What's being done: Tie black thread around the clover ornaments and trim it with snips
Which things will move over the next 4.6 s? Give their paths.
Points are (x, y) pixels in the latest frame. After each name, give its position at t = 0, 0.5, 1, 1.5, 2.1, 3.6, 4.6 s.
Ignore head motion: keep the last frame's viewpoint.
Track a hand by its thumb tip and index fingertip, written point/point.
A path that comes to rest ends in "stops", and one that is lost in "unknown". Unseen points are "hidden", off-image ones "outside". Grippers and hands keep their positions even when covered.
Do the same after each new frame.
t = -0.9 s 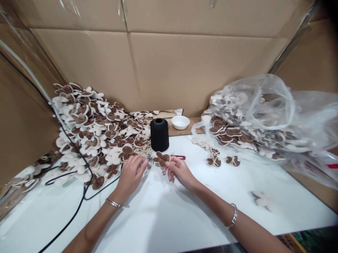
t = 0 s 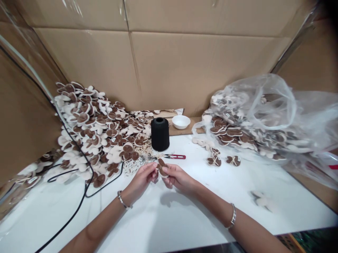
brown and white clover ornament: (162, 169) (161, 172) (162, 172) (161, 173) (162, 172) (159, 174) (167, 156)
left hand: (157, 163)/(155, 173) (156, 163)/(154, 170) (157, 165)/(154, 166) (157, 169)/(160, 171) (159, 168)/(158, 172) (156, 167)/(155, 173) (152, 167)/(152, 165)
right hand: (164, 168)/(163, 174) (162, 166)/(162, 171) (163, 166)/(164, 171) (162, 169)/(162, 173) (163, 170)/(163, 174) (162, 176)/(160, 177) (174, 155)/(173, 154)

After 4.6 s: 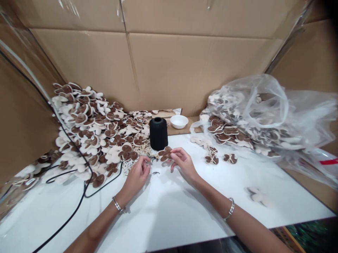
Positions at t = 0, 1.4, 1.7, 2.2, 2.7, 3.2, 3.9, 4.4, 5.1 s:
brown and white clover ornament: (165, 155) (164, 169) (162, 174) stops
left hand: (151, 166)/(151, 164) (158, 170)/(156, 158) (155, 168)/(157, 167) (162, 179)/(163, 172) (159, 179)/(163, 174) (158, 180)/(163, 177) (158, 179)/(163, 176) (157, 180)/(164, 175) (160, 177)/(162, 175)
right hand: (173, 154)/(172, 153) (168, 165)/(171, 169) (169, 171)/(173, 176) (167, 173)/(165, 172) (168, 176)/(165, 176) (168, 181)/(165, 181) (169, 177)/(164, 176) stops

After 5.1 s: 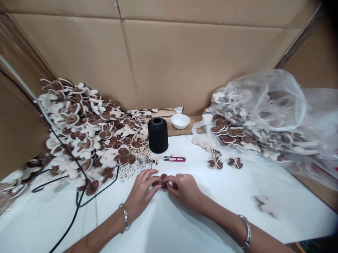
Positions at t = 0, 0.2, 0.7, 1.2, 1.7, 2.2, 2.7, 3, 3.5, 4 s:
right hand: (169, 184)/(164, 184) (169, 185)/(164, 185) (169, 185)/(168, 184) (169, 184)/(166, 185) (165, 189)/(164, 185) (163, 187)/(166, 187) (166, 181)/(166, 182) (166, 181)/(166, 178) (162, 186)/(164, 179) (164, 181)/(166, 180)

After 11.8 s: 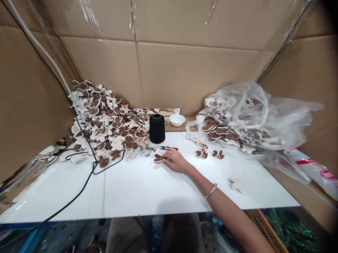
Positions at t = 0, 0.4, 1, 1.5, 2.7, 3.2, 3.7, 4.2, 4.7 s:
brown and white clover ornament: (160, 159) (159, 159) (160, 158) (159, 159) (155, 152) (148, 144) (148, 144) (147, 143) (149, 141)
right hand: (162, 160)/(161, 159) (162, 160)/(159, 159) (162, 160)/(160, 159) (161, 161)/(158, 160) (158, 153)/(155, 153) (150, 145)/(149, 146) (151, 143)/(151, 145) (149, 143)/(149, 145) (151, 141)/(151, 141)

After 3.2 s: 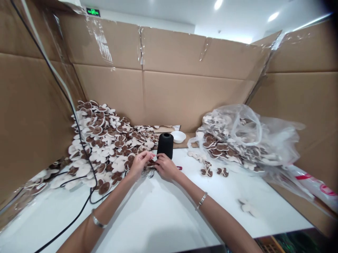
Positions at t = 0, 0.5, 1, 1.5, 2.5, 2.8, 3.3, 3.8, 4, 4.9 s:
left hand: (152, 154)/(152, 160) (148, 170)/(148, 178) (146, 171)/(145, 177) (148, 171)/(147, 176) (157, 154)/(155, 162) (154, 171)/(153, 180) (150, 173)/(148, 180) (160, 156)/(157, 159) (160, 163)/(157, 169) (158, 162)/(155, 164)

